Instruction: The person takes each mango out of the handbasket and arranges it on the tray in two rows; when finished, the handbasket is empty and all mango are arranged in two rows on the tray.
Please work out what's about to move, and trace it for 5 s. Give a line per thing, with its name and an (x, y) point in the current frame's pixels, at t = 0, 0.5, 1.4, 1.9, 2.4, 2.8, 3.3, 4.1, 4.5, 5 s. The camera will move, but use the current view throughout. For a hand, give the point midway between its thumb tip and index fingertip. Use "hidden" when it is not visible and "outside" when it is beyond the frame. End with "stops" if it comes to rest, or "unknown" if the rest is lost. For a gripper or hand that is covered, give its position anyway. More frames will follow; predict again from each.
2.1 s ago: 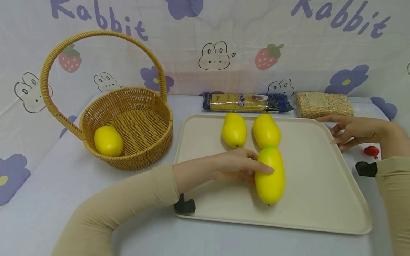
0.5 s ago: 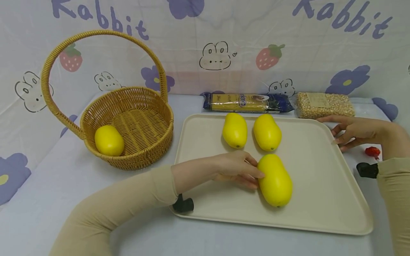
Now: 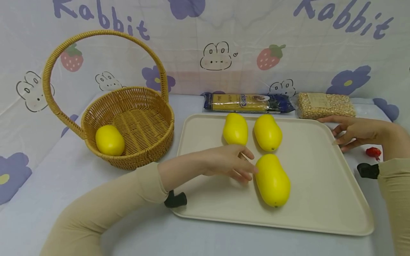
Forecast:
yellow mango: (110, 140) (110, 140) (110, 140) (110, 140) (110, 140) (110, 140) (110, 140) (118, 140) (119, 141) (124, 140)
left hand: (255, 161) (248, 146) (208, 106) (166, 84) (146, 84) (143, 89) (138, 100) (143, 120) (145, 126) (146, 131)

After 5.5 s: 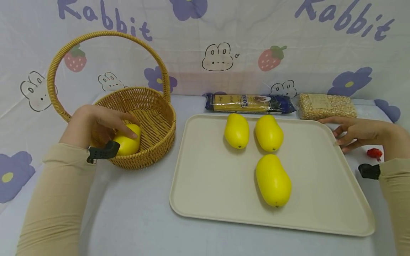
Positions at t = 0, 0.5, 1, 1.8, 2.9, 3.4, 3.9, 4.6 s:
yellow mango: (127, 140) (132, 134) (163, 113) (203, 123) (235, 154) (237, 166) (237, 175) (238, 180)
left hand: (150, 131) (153, 123) (178, 102) (211, 109) (239, 136) (242, 148) (242, 156) (243, 161)

